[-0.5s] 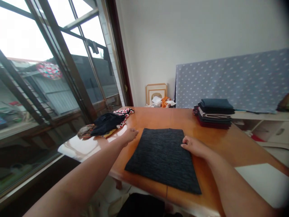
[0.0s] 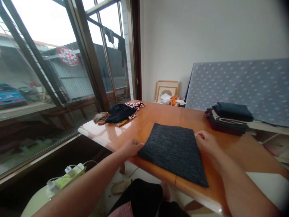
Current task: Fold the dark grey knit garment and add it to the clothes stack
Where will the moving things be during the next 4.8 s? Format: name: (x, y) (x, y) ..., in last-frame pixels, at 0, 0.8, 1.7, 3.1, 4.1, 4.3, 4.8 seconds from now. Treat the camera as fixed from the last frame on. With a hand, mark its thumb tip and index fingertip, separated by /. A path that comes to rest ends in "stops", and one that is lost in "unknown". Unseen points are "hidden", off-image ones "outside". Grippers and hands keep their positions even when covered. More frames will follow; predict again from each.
dark grey knit garment: (173, 151) (164, 149) (161, 148) (183, 144) (190, 150) (189, 149) (188, 147)
left hand: (144, 145)/(139, 152) (146, 149)/(143, 149) (144, 150)/(145, 148) (198, 167)/(204, 165) (189, 154)/(193, 153) (187, 165)/(194, 160) (202, 175)/(205, 172)
right hand: (196, 135)/(196, 136) (154, 128)/(156, 131) (152, 131)/(152, 130) (190, 131)/(190, 130) (196, 133)/(194, 130) (194, 134)/(194, 130) (193, 134)/(194, 130)

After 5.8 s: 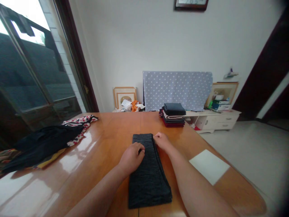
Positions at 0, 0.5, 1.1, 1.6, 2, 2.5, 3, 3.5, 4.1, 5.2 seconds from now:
left hand: (143, 151)/(145, 152) (147, 159)/(148, 151) (151, 168)/(149, 152) (149, 162)/(148, 152) (139, 153)/(141, 150) (135, 151)/(140, 149) (140, 160)/(141, 154) (132, 152)/(135, 151) (138, 161)/(141, 156) (140, 163)/(141, 157)
right hand: (154, 137)/(155, 140) (153, 137)/(154, 140) (154, 136)/(154, 138) (146, 143)/(148, 137) (150, 134)/(149, 138) (150, 145)/(153, 148) (149, 152)/(151, 154) (145, 142)/(144, 141) (147, 141)/(147, 142) (153, 151)/(153, 152)

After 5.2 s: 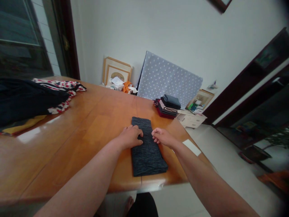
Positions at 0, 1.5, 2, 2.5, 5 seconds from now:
dark grey knit garment: (146, 146) (145, 146) (145, 146) (145, 147) (143, 129)
right hand: (153, 134)/(153, 135) (161, 173)/(157, 170) (160, 173)/(155, 168) (160, 171)/(156, 170) (144, 124)/(142, 121)

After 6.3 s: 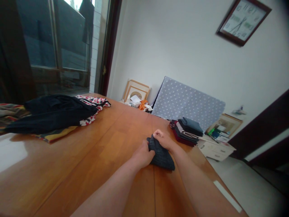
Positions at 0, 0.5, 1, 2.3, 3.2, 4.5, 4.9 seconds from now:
dark grey knit garment: (160, 154) (158, 154) (158, 155) (161, 155) (165, 155) (163, 158) (177, 173)
right hand: (154, 135)/(155, 137) (149, 139)/(151, 140) (150, 136)/(154, 141) (169, 133)/(166, 141) (183, 140)/(165, 143) (174, 154)/(171, 137) (194, 165)/(184, 134)

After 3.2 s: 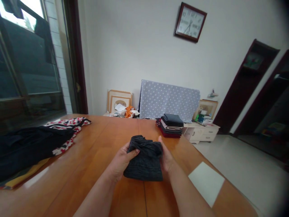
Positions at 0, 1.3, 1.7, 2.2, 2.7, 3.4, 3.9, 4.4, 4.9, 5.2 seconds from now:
dark grey knit garment: (144, 159) (140, 161) (149, 171) (151, 178) (149, 179) (149, 176) (146, 175) (151, 192) (152, 196) (148, 194)
left hand: (141, 150)/(142, 143) (154, 147)/(149, 146) (162, 156)/(157, 153) (162, 161)/(154, 159) (138, 167)/(138, 167) (138, 190)/(134, 188) (137, 176)/(132, 160) (138, 190)/(135, 187) (156, 183)/(155, 174) (155, 173)/(154, 174)
right hand: (160, 138)/(145, 146) (155, 154)/(150, 139) (164, 160)/(158, 133) (160, 167)/(154, 162) (159, 168)/(152, 162) (157, 165)/(152, 158) (156, 164)/(151, 158) (153, 169)/(148, 166) (154, 174)/(148, 167) (156, 165)/(149, 159)

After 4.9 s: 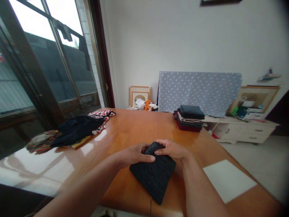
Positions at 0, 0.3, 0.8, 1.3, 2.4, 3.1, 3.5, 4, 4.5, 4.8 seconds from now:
dark grey knit garment: (154, 171) (151, 169) (140, 132) (143, 146) (147, 153) (150, 152) (148, 152) (150, 151) (149, 149) (149, 140)
left hand: (155, 160)/(157, 155) (156, 153)/(157, 155) (134, 124)/(139, 123) (135, 142)/(136, 138) (133, 144)/(137, 144) (143, 146)/(140, 140) (160, 160)/(160, 149) (161, 161)/(161, 150) (163, 168)/(158, 145) (152, 144)/(150, 137)
right hand: (156, 154)/(153, 149) (158, 147)/(154, 143) (171, 126)/(162, 134) (150, 141)/(150, 138) (146, 150)/(144, 143) (162, 139)/(165, 145) (161, 139)/(164, 147) (157, 145)/(162, 151) (156, 143)/(157, 144) (157, 133)/(157, 136)

